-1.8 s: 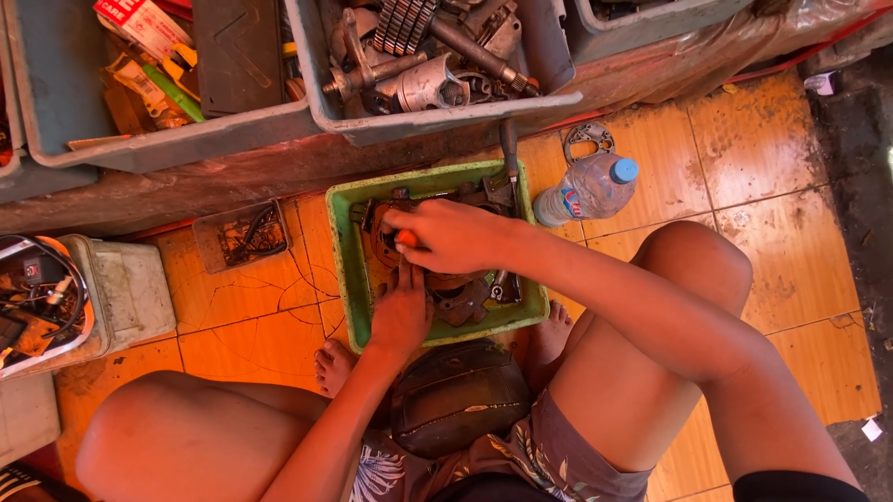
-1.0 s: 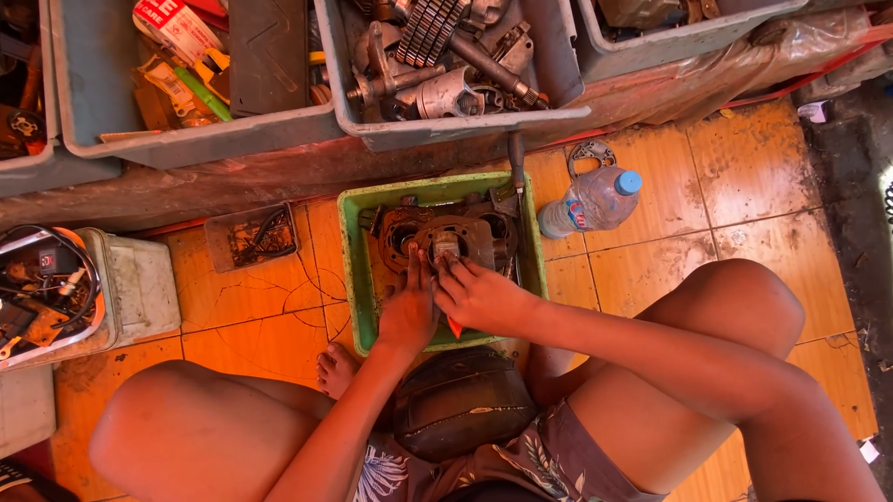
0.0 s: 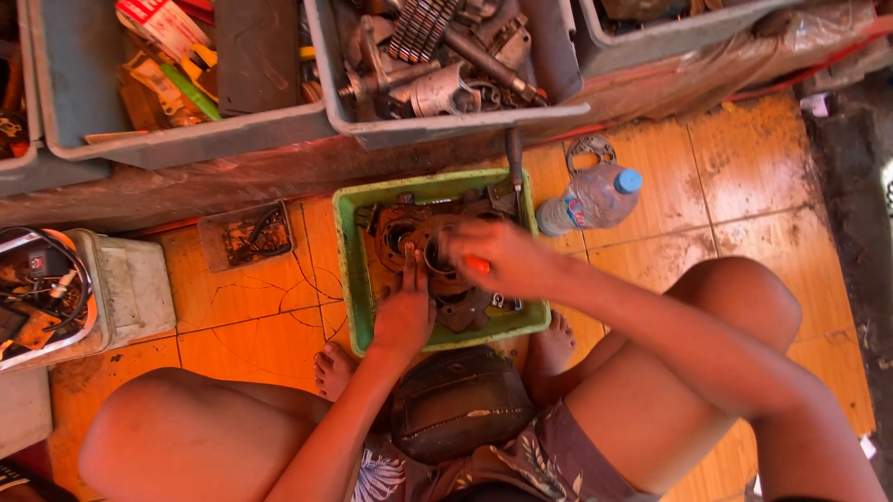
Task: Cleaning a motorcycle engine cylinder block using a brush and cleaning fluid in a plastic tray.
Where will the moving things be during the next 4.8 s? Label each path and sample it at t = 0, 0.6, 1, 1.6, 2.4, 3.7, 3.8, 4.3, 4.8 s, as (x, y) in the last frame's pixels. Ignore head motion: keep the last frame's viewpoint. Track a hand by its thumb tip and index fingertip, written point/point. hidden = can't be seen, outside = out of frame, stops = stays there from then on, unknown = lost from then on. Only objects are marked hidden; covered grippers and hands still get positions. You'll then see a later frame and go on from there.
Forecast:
orange-handled cleaning tool: (473, 264) (458, 258) (461, 258) (461, 254) (444, 246) (468, 238) (478, 220) (491, 240) (500, 247)
right hand: (459, 265)/(450, 259) (451, 266)/(436, 270) (450, 267)/(441, 269) (450, 268)/(441, 270) (431, 257)/(421, 261) (452, 254)/(451, 256) (466, 219)/(452, 219) (479, 242)/(480, 247) (488, 261)/(481, 262)

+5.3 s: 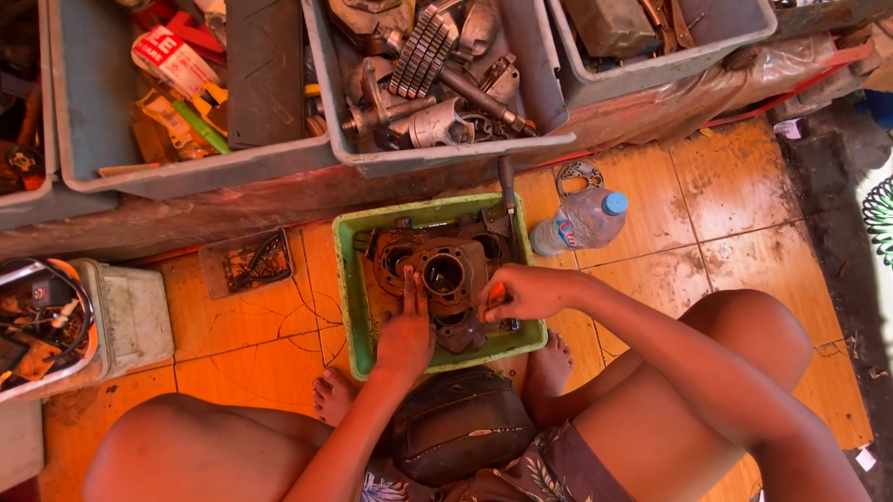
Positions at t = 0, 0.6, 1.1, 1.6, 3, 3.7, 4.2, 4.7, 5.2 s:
orange-handled cleaning tool: (495, 293) (501, 270) (497, 264) (493, 253) (453, 196) (442, 223) (445, 233) (431, 232) (440, 229)
left hand: (429, 325)/(418, 277) (438, 323)/(410, 265) (455, 319)/(445, 289) (452, 310)/(443, 293) (458, 331)/(447, 291) stops
right hand: (488, 318)/(490, 323) (489, 288)/(487, 295) (491, 278)/(485, 282) (480, 267)/(475, 267) (435, 203)/(432, 207) (442, 237)/(455, 238) (441, 241)/(457, 241) (441, 237)/(445, 230) (437, 244)/(454, 245)

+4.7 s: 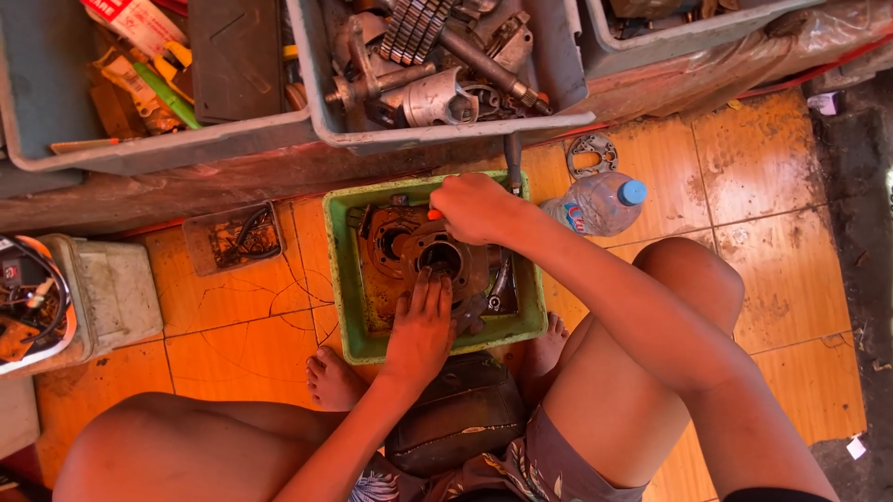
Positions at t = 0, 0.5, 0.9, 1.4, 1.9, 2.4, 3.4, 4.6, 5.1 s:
orange-handled cleaning tool: (434, 215) (443, 213) (516, 231) (532, 252) (525, 266) (509, 255) (455, 346) (395, 268) (394, 275)
left hand: (455, 319)/(446, 279) (454, 320)/(446, 278) (455, 320)/(445, 277) (456, 318)/(445, 276) (459, 319)/(444, 275) (446, 317)/(445, 274) (372, 269)/(387, 256) (460, 340)/(468, 313) (461, 339)/(464, 317)
right hand: (444, 222)/(449, 213) (440, 230)/(459, 233) (499, 260)/(509, 252) (512, 256)/(507, 251) (502, 260)/(495, 251) (494, 266)/(489, 266) (471, 342)/(448, 328) (399, 286)/(413, 283) (396, 292)/(404, 288)

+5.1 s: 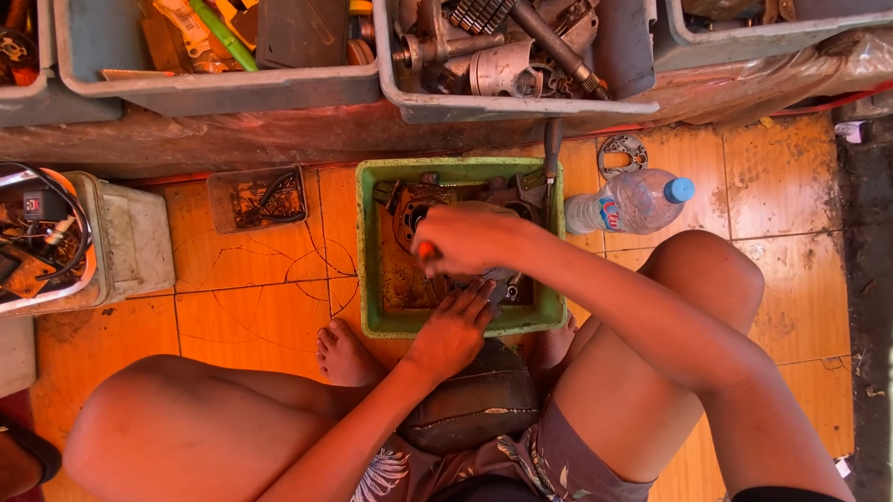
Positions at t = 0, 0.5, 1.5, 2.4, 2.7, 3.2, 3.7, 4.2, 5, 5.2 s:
orange-handled cleaning tool: (426, 252) (436, 229) (436, 193) (447, 174) (463, 172) (502, 170) (557, 206) (555, 220) (528, 236) (537, 222)
finned engine cylinder block: (473, 251) (477, 251) (474, 248) (476, 246) (478, 247) (477, 245) (478, 244) (475, 245) (487, 252) (497, 253)
left hand: (481, 327)/(487, 305) (480, 328)/(486, 305) (479, 327)/(484, 305) (479, 328)/(485, 307) (479, 331)/(485, 308) (476, 329)/(483, 308) (479, 302)/(487, 279) (498, 261)/(474, 251) (489, 246)/(481, 261) (488, 237)/(480, 260)
right hand: (426, 270)/(434, 267) (440, 240)/(442, 232) (437, 216)/(449, 206) (440, 198)/(449, 182) (463, 196)/(470, 176) (497, 194)/(514, 182) (538, 218)/(539, 214) (552, 231)/(550, 232) (522, 233)/(520, 250) (525, 228)/(531, 252)

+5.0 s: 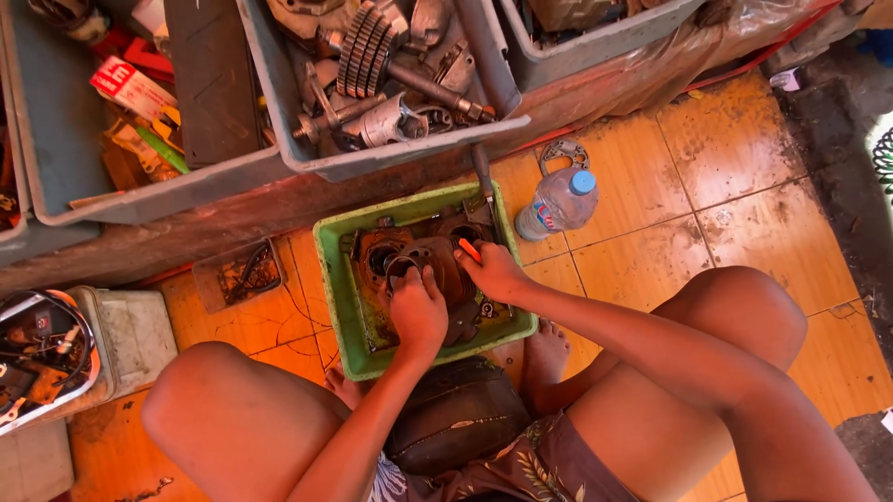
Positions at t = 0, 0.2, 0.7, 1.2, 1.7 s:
orange-handled cleaning tool: (469, 250) (471, 236) (448, 227) (423, 229) (396, 232)
left hand: (427, 268)/(426, 282) (422, 260)/(423, 282) (406, 258)/(408, 261) (391, 258)/(398, 264) (368, 262)/(384, 281)
right hand: (460, 248)/(467, 264) (460, 243)/(474, 263) (437, 239)/(461, 253) (412, 241)/(438, 236) (400, 243)/(412, 244)

